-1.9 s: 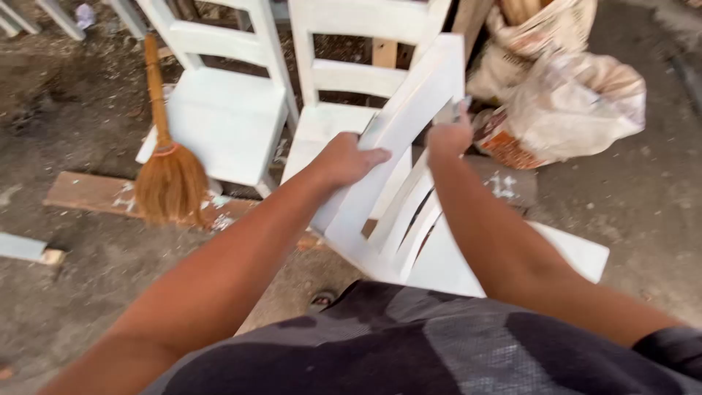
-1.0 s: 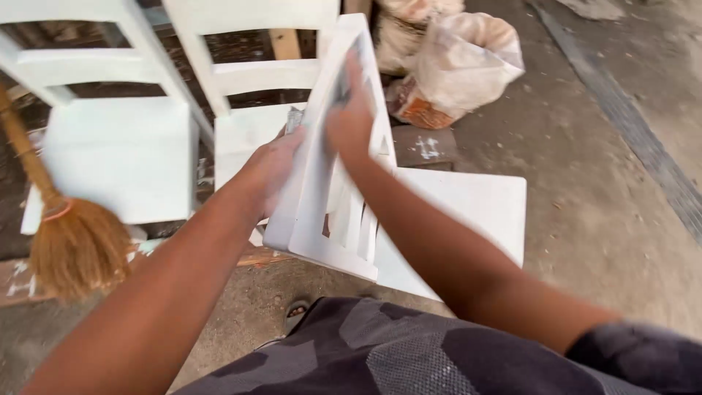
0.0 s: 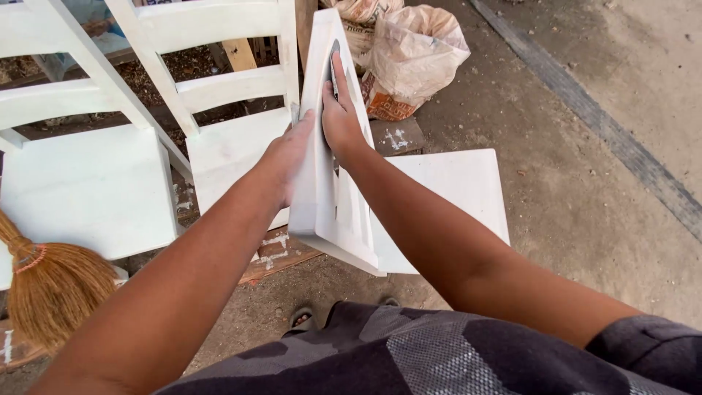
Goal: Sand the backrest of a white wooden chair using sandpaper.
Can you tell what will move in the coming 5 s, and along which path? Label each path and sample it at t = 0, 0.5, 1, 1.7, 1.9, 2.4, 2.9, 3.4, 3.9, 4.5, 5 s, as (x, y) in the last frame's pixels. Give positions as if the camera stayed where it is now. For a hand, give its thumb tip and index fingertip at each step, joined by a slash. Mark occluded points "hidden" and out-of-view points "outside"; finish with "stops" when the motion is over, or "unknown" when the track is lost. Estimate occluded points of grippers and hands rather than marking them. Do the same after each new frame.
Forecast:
white wooden chair: (356, 192) (355, 202) (362, 191) (367, 179) (363, 176) (359, 174) (359, 170) (363, 180) (363, 158) (374, 156) (368, 158)
dark folded sandpaper: (333, 66) (333, 98) (329, 134) (343, 157) (321, 122) (333, 145) (327, 118) (335, 161) (344, 29) (355, 22) (358, 24)
pale gray sandpaper sheet: hidden hidden hidden hidden hidden (299, 106) (295, 104) (295, 110) (352, 164) (364, 157) (330, 154)
left hand: (312, 111)/(327, 123) (312, 109)/(340, 133) (306, 104)/(333, 128) (310, 101)/(330, 128) (305, 105)/(333, 127) (306, 98)/(332, 131) (305, 95)/(334, 118) (304, 103)/(334, 129) (341, 191)/(348, 131) (358, 184)/(347, 120) (339, 177)/(303, 128)
right hand: (323, 88)/(332, 54) (322, 108)/(333, 81) (326, 145)/(329, 131) (334, 146)/(317, 140) (314, 124)/(316, 109) (324, 147)/(312, 159) (311, 109)/(303, 114) (323, 164)/(327, 140) (325, 34)/(351, 9) (341, 13)/(363, 9) (327, 28)/(351, 4)

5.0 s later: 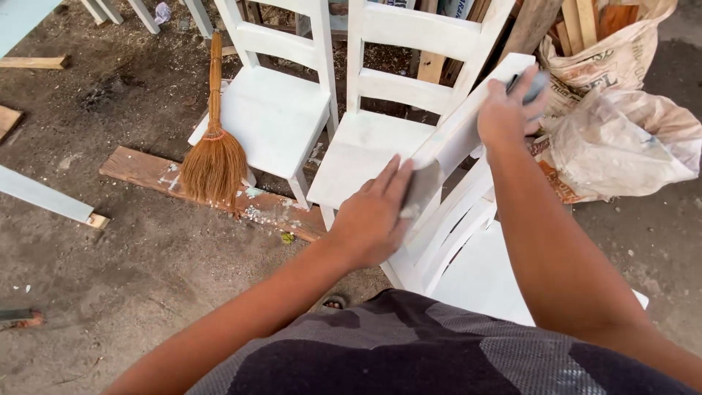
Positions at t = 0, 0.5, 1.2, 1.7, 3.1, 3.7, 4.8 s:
white wooden chair: (466, 214) (449, 215) (459, 219) (468, 219) (481, 207) (469, 200) (469, 202)
dark folded sandpaper: (531, 88) (457, 110) (517, 74) (518, 83) (382, 199) (379, 197) (376, 186)
pale gray sandpaper sheet: (419, 189) (338, 184) (352, 184) (360, 184) (340, 177) (335, 178) (331, 179)
left hand: (414, 212)/(410, 155) (326, 173)/(337, 189) (340, 176)/(354, 190) (326, 172)/(351, 184) (335, 167)/(355, 170) (333, 171)/(352, 176) (313, 189)/(324, 198)
right hand: (496, 80)/(536, 66) (442, 129)/(441, 99) (511, 87)/(513, 64) (514, 95)/(512, 77) (396, 216)/(379, 196) (393, 220)/(375, 212) (369, 192)/(366, 189)

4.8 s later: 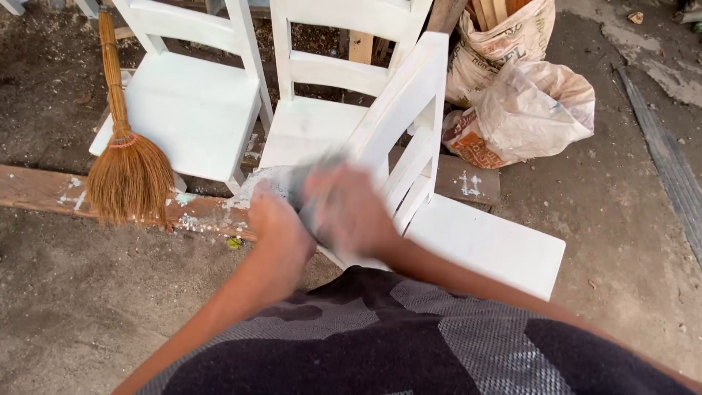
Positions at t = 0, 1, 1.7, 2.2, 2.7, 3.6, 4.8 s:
white wooden chair: (411, 187) (396, 192) (396, 199) (386, 198) (422, 218) (416, 236) (414, 233)
dark folded sandpaper: (316, 189) (421, 35) (407, 72) (453, 101) (448, 128) (451, 113) (472, 130)
pale gray sandpaper sheet: (268, 185) (271, 191) (280, 192) (275, 159) (389, 145) (361, 157) (395, 165)
left hand: (249, 201)/(264, 206) (254, 196)/(272, 201) (268, 187)/(281, 192) (295, 174)/(308, 185) (404, 164)/(399, 181) (382, 175)/(365, 189) (411, 181)/(421, 199)
right hand: (309, 196)/(307, 193) (405, 51)/(408, 39) (397, 85)/(392, 74) (449, 123)/(434, 137) (433, 127)/(450, 117) (446, 102)/(465, 108) (465, 120)/(444, 116)

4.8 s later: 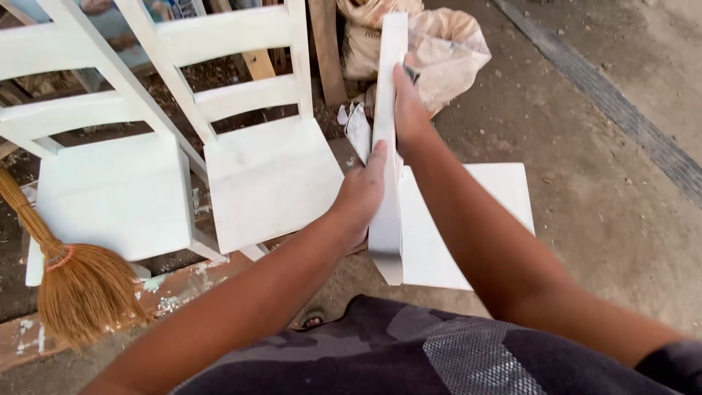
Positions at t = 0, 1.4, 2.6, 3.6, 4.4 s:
white wooden chair: (400, 187) (589, 163) (568, 197) (561, 189) (573, 191)
dark folded sandpaper: (410, 75) (613, 91) (591, 113) (594, 98) (598, 107)
pale gray sandpaper sheet: (358, 132) (536, 38) (533, 122) (550, 122) (609, 180)
left hand: (380, 139)/(392, 154) (566, 37)/(583, 68) (550, 132)/(552, 145) (574, 127)/(574, 137) (640, 180)/(598, 157)
right hand: (401, 67)/(379, 71) (604, 94)/(589, 70) (582, 121)/(586, 91) (594, 91)/(573, 83) (597, 100)/(577, 85)

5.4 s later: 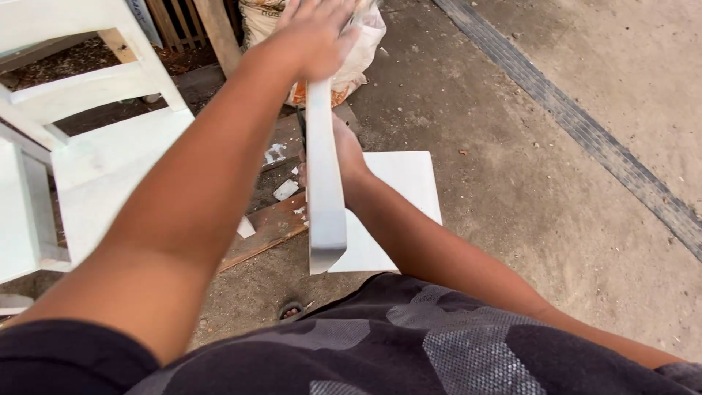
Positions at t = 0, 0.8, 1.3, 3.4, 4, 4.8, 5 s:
white wooden chair: (340, 187) (342, 186) (339, 194) (367, 176) (356, 175) (343, 176) (360, 166)
pale gray sandpaper sheet: hidden hidden (354, 115) hidden hidden (292, 6) (292, 13)
left hand: (355, 42)/(352, 10) (357, 44)/(353, 9) (340, 139)/(343, 84) unknown
right hand: (328, 111)/(310, 135) (329, 115)/(316, 132) (341, 113)/(323, 122) (355, 119)/(334, 132) (344, 123)/(325, 136) (356, 120)/(371, 98) (321, 112)/(346, 84)

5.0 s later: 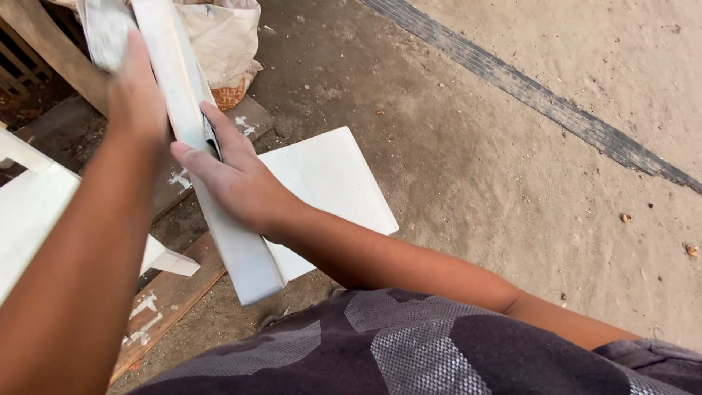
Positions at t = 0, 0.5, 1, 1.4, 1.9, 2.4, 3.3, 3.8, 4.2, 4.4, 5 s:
white wooden chair: (252, 187) (255, 176) (261, 172) (259, 190) (251, 200) (258, 207) (245, 214) (264, 205) (268, 205) (255, 204) (269, 198)
dark folded sandpaper: (211, 136) (210, 130) (217, 127) (221, 131) (218, 128) (227, 127) (223, 155) (200, 52) (190, 149) (172, 151) (192, 149)
pale gray sandpaper sheet: (107, 31) (119, 92) (166, 179) (159, 156) (150, 130) (145, 94) (142, 143) (225, 180) (277, 199) (250, 208) (262, 224)
left hand: (127, 37)/(173, 45) (139, 105)/(179, 95) (193, 175)/(213, 153) (183, 164)/(210, 149) (176, 149)/(211, 144) (167, 117)/(209, 116) (160, 143)/(214, 147) (228, 202)/(185, 141) (250, 218)/(267, 151) (240, 219)/(263, 163) (258, 249)/(262, 185)
right hand: (179, 146)/(205, 101) (190, 135)/(202, 104) (199, 138)/(204, 107) (202, 138)/(205, 109) (202, 133)/(198, 104) (206, 132)/(200, 106) (194, 160)/(220, 122) (169, 52)/(154, 54) (205, 144)/(181, 176) (220, 140)/(190, 173) (230, 153)/(210, 164)

